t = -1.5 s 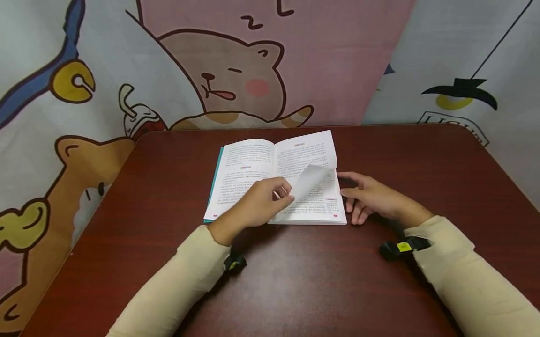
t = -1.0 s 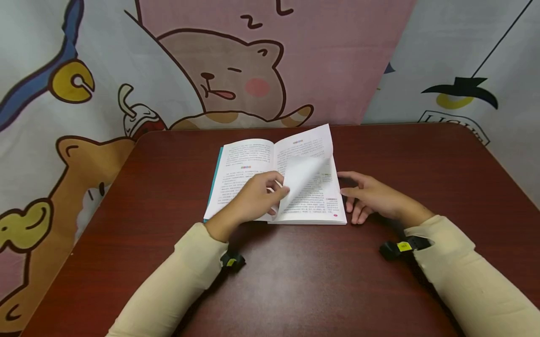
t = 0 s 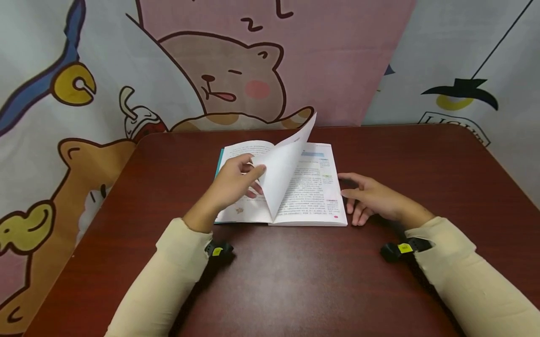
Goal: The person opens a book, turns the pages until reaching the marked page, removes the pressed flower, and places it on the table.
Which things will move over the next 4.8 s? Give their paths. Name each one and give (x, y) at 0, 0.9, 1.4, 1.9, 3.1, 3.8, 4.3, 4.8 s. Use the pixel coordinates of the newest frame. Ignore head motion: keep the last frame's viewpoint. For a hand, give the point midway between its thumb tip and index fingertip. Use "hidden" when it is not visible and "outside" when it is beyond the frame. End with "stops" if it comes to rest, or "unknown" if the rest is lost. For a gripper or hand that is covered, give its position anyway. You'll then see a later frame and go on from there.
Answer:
left hand: (266, 172) (244, 183) (234, 193) (238, 177) (268, 186) (292, 202) (300, 208) unknown

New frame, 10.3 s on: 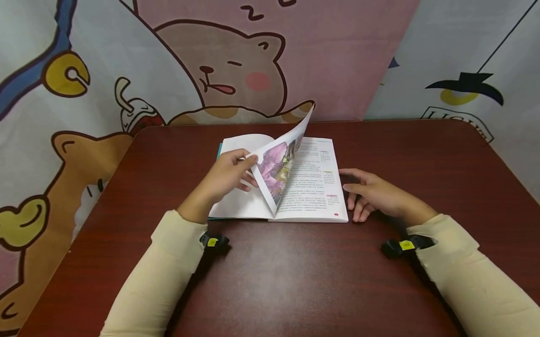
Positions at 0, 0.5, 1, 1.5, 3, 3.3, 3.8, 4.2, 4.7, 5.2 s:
left hand: (263, 161) (253, 170) (242, 179) (229, 193) (242, 187) (263, 177) (294, 193) (302, 202) stops

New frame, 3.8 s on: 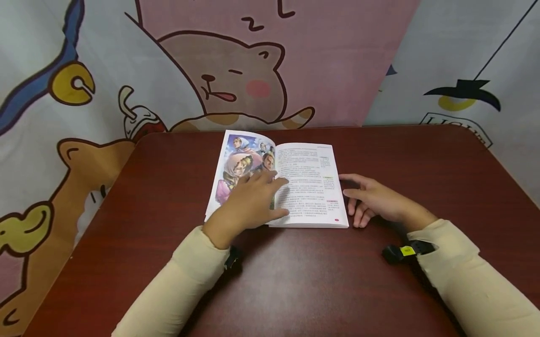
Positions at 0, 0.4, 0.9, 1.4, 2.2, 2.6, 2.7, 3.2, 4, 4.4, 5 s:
left hand: (294, 197) (301, 207) (303, 210) stops

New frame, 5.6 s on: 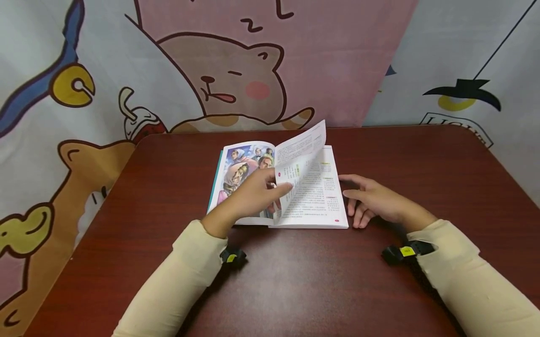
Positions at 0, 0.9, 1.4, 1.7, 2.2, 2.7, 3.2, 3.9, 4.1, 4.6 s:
left hand: (298, 186) (277, 171) (261, 168) (252, 172) (247, 184) (236, 190) (230, 196) (225, 204) stops

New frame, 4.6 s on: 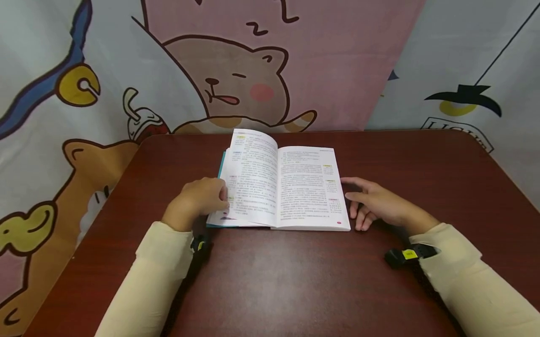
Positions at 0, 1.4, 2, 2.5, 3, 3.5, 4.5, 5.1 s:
left hand: (229, 204) (301, 203) (305, 213) (305, 214) unknown

